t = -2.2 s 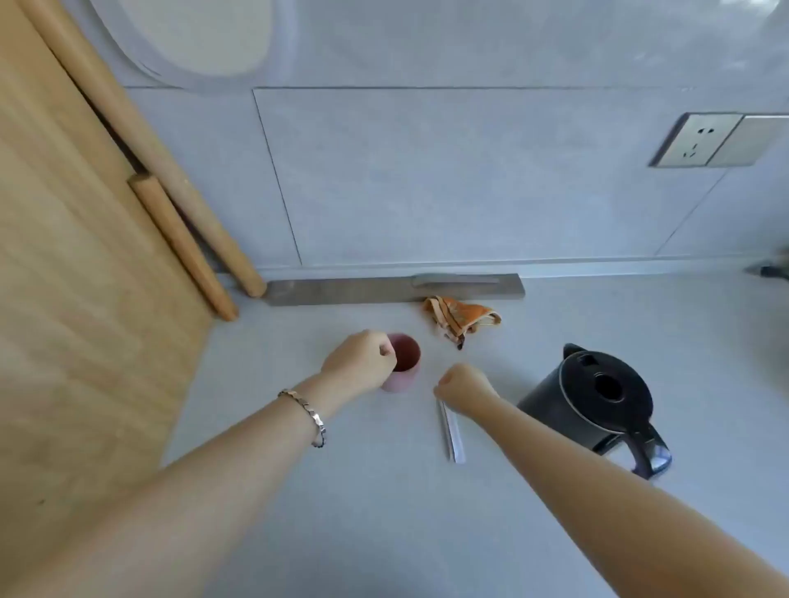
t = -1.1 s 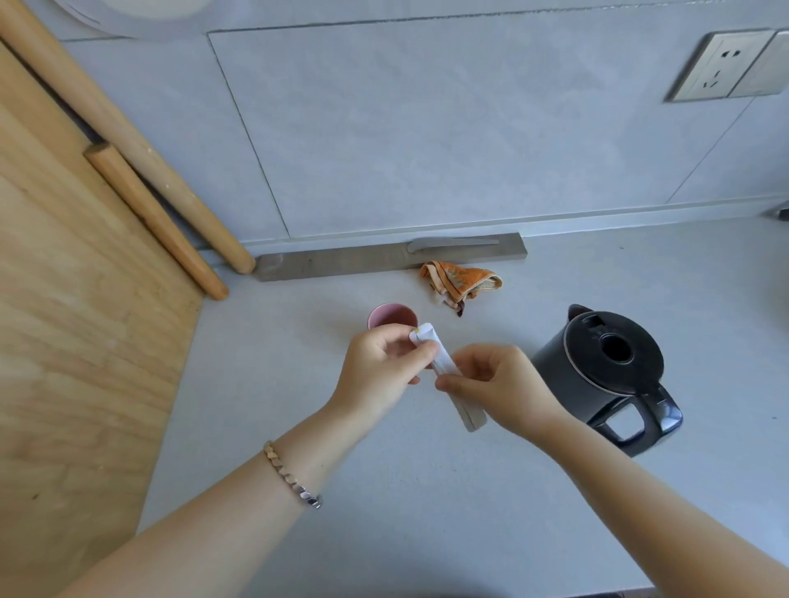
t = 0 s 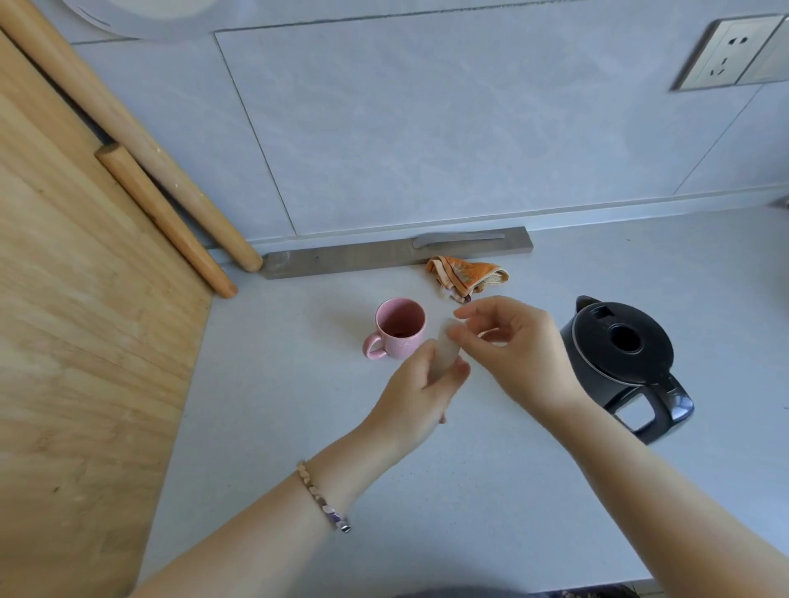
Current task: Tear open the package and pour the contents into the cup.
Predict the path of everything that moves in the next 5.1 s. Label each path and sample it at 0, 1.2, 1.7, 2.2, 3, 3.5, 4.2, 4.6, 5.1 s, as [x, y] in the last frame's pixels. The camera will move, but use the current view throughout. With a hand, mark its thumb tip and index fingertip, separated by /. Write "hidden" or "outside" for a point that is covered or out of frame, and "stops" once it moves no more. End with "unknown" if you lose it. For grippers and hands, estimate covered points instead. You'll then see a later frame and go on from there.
white stick packet: [444, 351] [430, 356] [450, 361] [452, 344] [438, 349] [425, 306] [436, 335] [431, 324] [420, 322]
left hand: [464, 362]/[461, 375] [443, 359]/[437, 375] [451, 361]/[467, 376] [449, 336]/[463, 343] [437, 350]/[444, 359] [425, 306]/[430, 309] [444, 318]/[447, 330] [418, 302]/[419, 308] [394, 340]/[407, 315]
right hand: [446, 322]/[452, 317] [448, 357]/[465, 290] [449, 347]/[448, 351] [449, 323]/[454, 333] [449, 339]/[447, 353] [484, 369]/[483, 380] [427, 345]/[421, 343] [444, 326]/[433, 319] [439, 313]/[427, 311]

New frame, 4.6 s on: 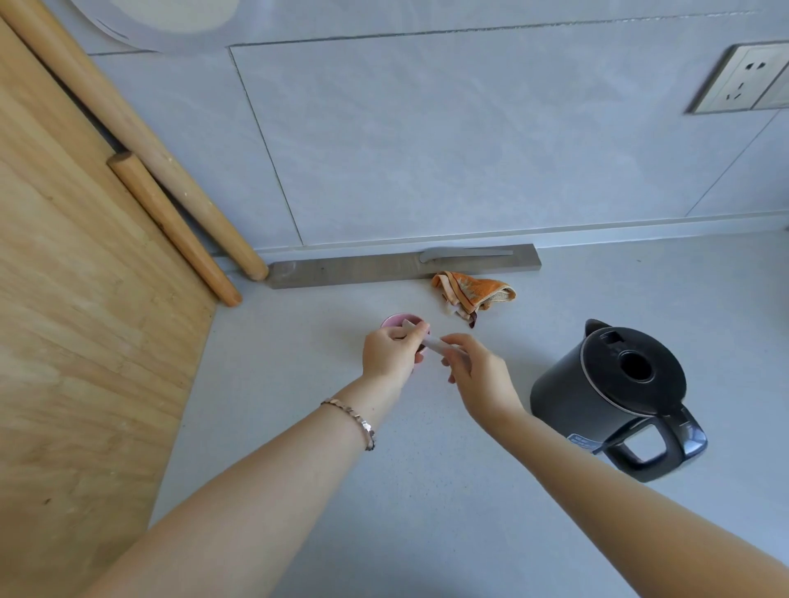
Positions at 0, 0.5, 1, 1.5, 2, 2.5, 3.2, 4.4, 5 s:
white stick packet: [436, 344] [425, 340] [423, 339] [422, 339] [417, 326] [416, 330] [416, 328] [411, 316] [417, 322]
left hand: [423, 320]/[424, 326] [397, 357]/[412, 332] [392, 358]/[409, 333] [395, 357]/[410, 328] [414, 339]/[419, 343] [409, 344]/[405, 350] [422, 328]/[420, 331] [420, 322]/[422, 327] [413, 328]/[417, 325]
right hand: [449, 345]/[438, 338] [444, 331]/[432, 328] [434, 324]/[425, 323] [433, 325]/[425, 322] [417, 319]/[414, 319] [417, 314]/[415, 314] [415, 315]/[414, 316] [419, 320]/[429, 289] [415, 315]/[417, 298]

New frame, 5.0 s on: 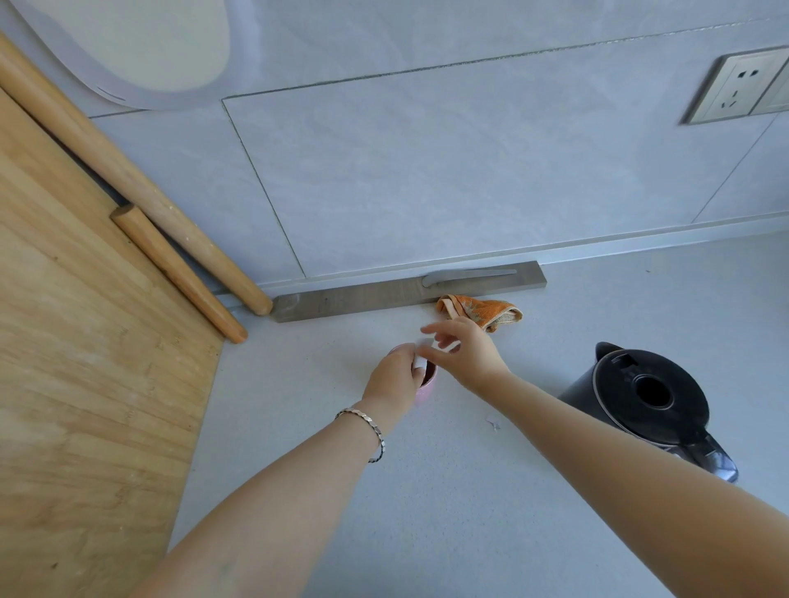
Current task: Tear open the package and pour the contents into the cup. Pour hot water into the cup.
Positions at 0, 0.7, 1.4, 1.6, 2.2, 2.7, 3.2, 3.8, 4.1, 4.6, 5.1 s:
white stick packet: [422, 354] [428, 362] [427, 366] [422, 358] [428, 365] [457, 380] [474, 419] [499, 410] [485, 436] outside outside
left hand: [417, 360]/[422, 355] [383, 378]/[390, 359] [422, 375]/[422, 353] [423, 359]/[423, 364] [419, 376]/[412, 341] [432, 391]/[434, 356] [445, 407]/[462, 397] [419, 447]/[429, 433] [431, 458]/[440, 450] [628, 586]/[635, 588] [620, 595]/outside
right hand: [418, 348]/[420, 329] [447, 353]/[441, 353] [439, 356]/[445, 372] [427, 341]/[436, 360] [441, 349]/[451, 368] [478, 389]/[474, 400] [467, 434]/[457, 406] [493, 417]/[496, 418] [485, 447]/[491, 457] outside outside

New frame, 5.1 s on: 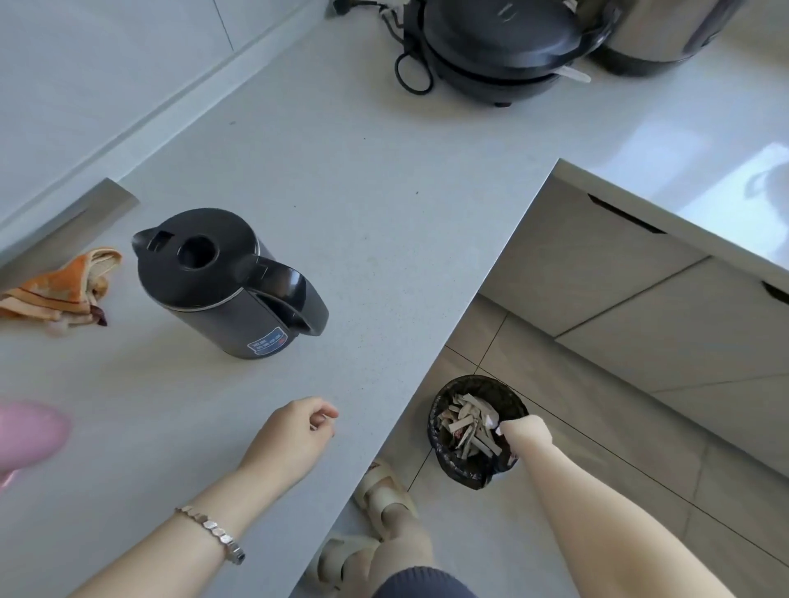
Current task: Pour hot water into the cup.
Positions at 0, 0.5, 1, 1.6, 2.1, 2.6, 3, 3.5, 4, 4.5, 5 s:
black electric kettle: [222, 284] [222, 284] [218, 295] [73, 327] [45, 355] [38, 336] [45, 327] [58, 320] [65, 314] stops
left hand: [326, 424]/[340, 418] [261, 428]/[273, 422] [116, 464]/[126, 455] outside outside outside outside outside outside stops
right hand: [497, 426]/[505, 434] [395, 308]/[390, 286] [275, 301]/[272, 302] [102, 293]/[94, 289] outside outside outside outside outside outside outside

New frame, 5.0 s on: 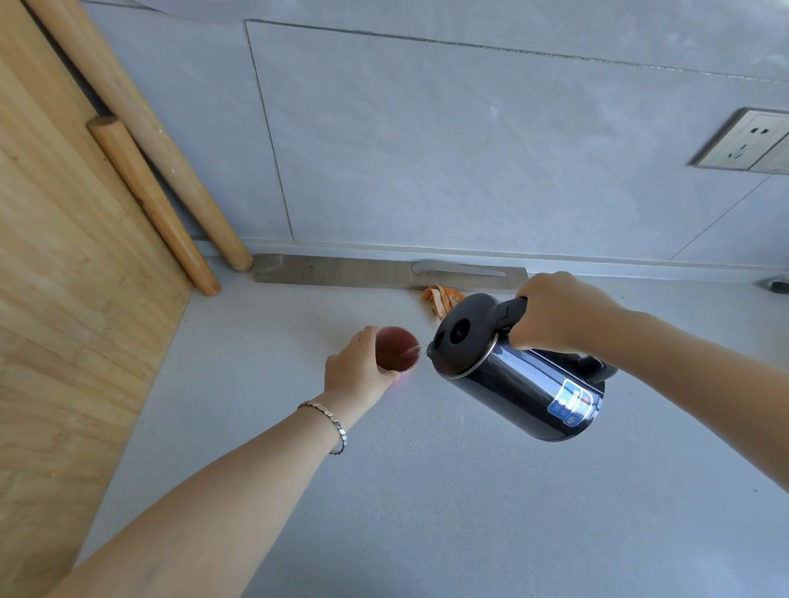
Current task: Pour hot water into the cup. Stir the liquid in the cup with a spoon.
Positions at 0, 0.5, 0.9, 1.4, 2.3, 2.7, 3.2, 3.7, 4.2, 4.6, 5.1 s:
metal spoon: [459, 269] [459, 269] [459, 269] [459, 269] [459, 269] [459, 269] [459, 269] [451, 268] [434, 257] [412, 333] [385, 369]
left hand: [400, 368]/[382, 335] [401, 369]/[382, 335] [402, 370]/[384, 335] [402, 369]/[383, 335] [401, 374]/[381, 335] [359, 356]/[360, 330] [361, 351]/[362, 362] [357, 348]/[359, 357] [370, 367]/[368, 374] [367, 371]/[366, 386] [357, 395]/[353, 412]
right hand: [524, 338]/[537, 332] [528, 335]/[539, 324] [526, 332]/[538, 323] [515, 330]/[527, 322] [559, 395]/[563, 392] [559, 403]/[576, 407] [495, 276]/[486, 270] [467, 277]/[467, 268] [459, 254]/[455, 267] [446, 326]/[449, 333] [382, 353]/[380, 360]

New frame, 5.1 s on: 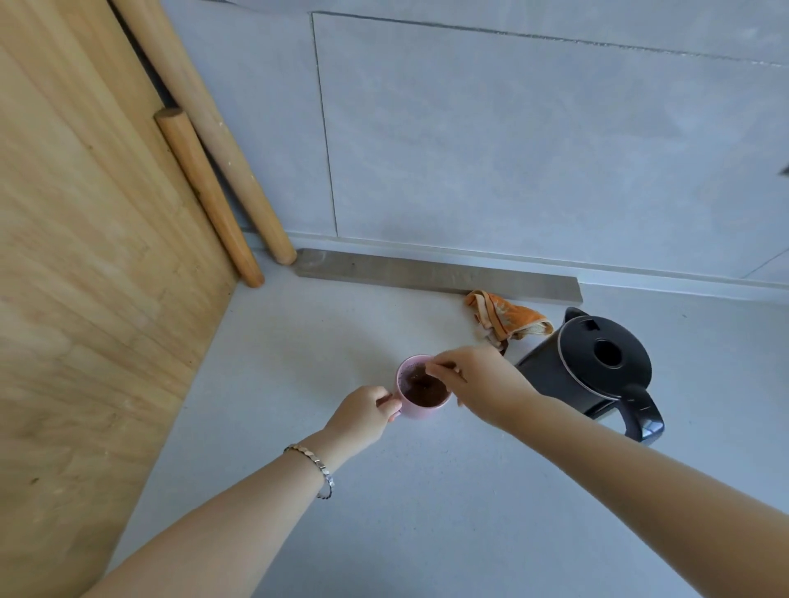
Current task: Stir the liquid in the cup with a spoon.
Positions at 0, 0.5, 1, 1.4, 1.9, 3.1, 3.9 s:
metal spoon: [430, 377] [424, 379] [422, 377] [423, 382] [420, 381] [425, 384] [442, 388]
right hand: [429, 361]/[425, 367] [424, 362]/[418, 368] [422, 358]/[417, 362] [425, 366]/[418, 370] [423, 365]/[418, 369] [425, 368]/[418, 371] [464, 377]/[456, 383]

